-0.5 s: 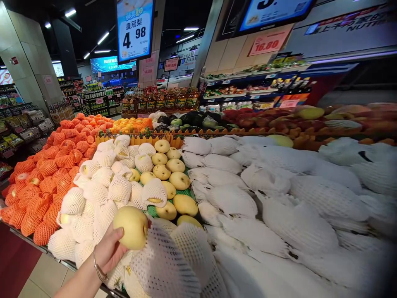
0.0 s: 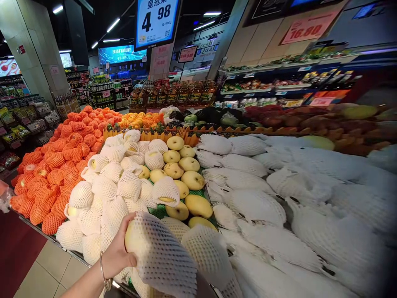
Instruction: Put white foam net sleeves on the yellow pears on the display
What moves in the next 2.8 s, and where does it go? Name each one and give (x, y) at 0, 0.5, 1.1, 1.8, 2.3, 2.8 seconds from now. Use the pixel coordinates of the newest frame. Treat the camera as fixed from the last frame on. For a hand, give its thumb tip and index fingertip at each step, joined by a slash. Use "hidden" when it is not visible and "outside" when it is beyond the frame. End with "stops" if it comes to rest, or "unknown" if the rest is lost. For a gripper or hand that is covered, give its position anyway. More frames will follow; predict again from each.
white foam net sleeve: hidden (126, 221) (132, 226) (143, 236) (161, 210) (164, 213)
yellow pear: (138, 238) (119, 218) (124, 225) (135, 232) (154, 214) (161, 214)
left hand: (136, 255)/(138, 214) (107, 212)/(109, 201) (117, 226)/(116, 210) (116, 233)/(123, 220) (145, 224)/(146, 209) (167, 220)/(165, 197)

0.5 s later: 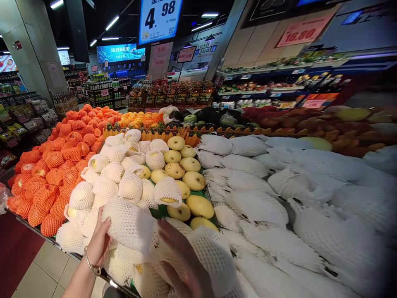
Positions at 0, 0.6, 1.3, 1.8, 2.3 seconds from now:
white foam net sleeve: (129, 225) (134, 230) (146, 240) (164, 213) (165, 216)
yellow pear: (121, 222) (126, 229) (137, 237) (157, 217) (162, 216)
left hand: (109, 216)/(110, 204) (120, 230)/(117, 213) (119, 238)/(125, 223) (148, 228)/(149, 213) (168, 223)/(166, 199)

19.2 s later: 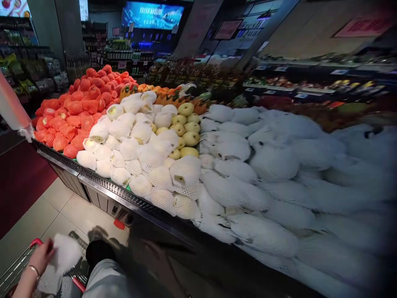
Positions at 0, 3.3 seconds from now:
left hand: (62, 246)/(53, 250) (170, 128)/(167, 125)

